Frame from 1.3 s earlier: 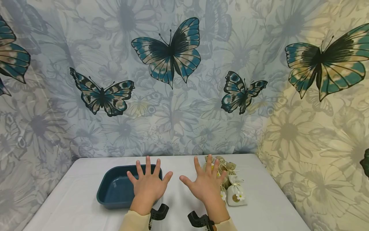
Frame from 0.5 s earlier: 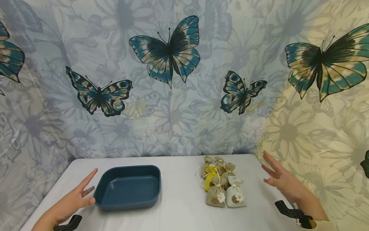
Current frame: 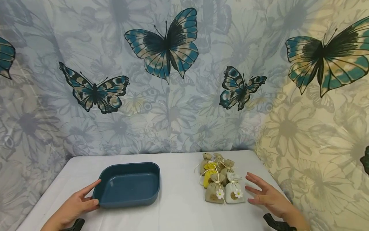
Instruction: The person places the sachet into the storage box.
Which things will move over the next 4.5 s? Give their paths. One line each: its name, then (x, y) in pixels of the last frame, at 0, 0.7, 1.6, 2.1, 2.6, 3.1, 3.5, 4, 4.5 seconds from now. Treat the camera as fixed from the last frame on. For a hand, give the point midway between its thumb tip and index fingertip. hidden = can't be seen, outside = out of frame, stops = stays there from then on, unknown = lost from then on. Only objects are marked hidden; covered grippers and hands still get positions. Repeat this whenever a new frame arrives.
white sachet with daisy: (235, 192) (235, 192) (236, 191) (245, 186) (248, 162) (215, 146) (186, 146) (164, 153) (155, 161)
right hand: (256, 184) (241, 194) (242, 193) (252, 185) (253, 164) (223, 146) (193, 147) (171, 154) (161, 162)

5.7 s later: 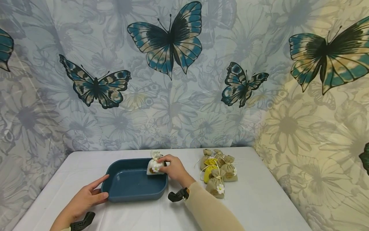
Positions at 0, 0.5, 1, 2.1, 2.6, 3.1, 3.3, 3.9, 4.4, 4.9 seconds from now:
right hand: (162, 166) (163, 165) (168, 159) (231, 154) (236, 174) (229, 180) (226, 184) (224, 187) (221, 190) (220, 191)

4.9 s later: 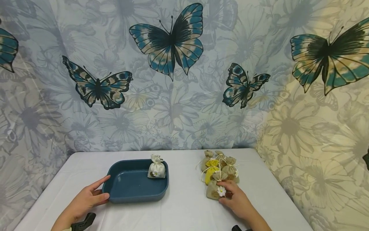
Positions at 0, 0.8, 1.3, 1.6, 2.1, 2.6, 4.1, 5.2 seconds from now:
burlap sachet with daisy: (216, 189) (217, 188) (219, 187) (218, 187) (220, 186) (225, 180) (183, 166) (156, 173)
right hand: (222, 193) (224, 191) (226, 189) (226, 189) (227, 188) (233, 182) (189, 168) (162, 176)

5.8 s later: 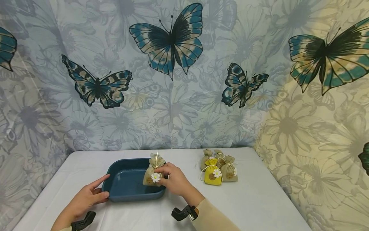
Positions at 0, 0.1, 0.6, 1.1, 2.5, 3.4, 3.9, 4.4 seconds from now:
right hand: (160, 178) (160, 178) (161, 180) (162, 181) (211, 154) (238, 165) (232, 171) (232, 174)

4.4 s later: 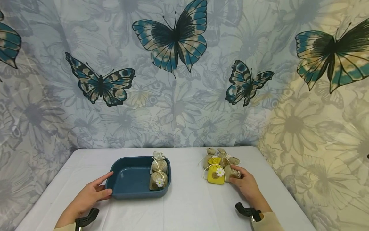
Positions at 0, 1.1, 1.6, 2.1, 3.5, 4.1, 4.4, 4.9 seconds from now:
burlap sachet with daisy: (232, 171) (235, 171) (236, 170) (238, 167) (216, 141) (182, 135) (164, 142) (144, 152)
right hand: (235, 173) (241, 168) (241, 169) (243, 169) (220, 139) (187, 135) (169, 141) (149, 152)

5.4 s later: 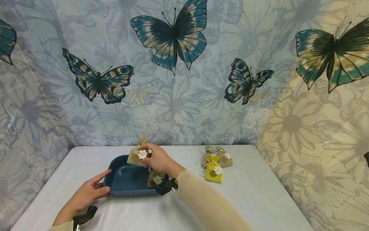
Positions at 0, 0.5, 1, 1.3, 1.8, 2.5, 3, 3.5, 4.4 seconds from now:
burlap sachet with daisy: (138, 155) (138, 158) (139, 165) stops
right hand: (143, 156) (142, 159) (146, 160) (145, 161) (146, 163) (162, 140) (195, 137) (224, 148) (224, 170)

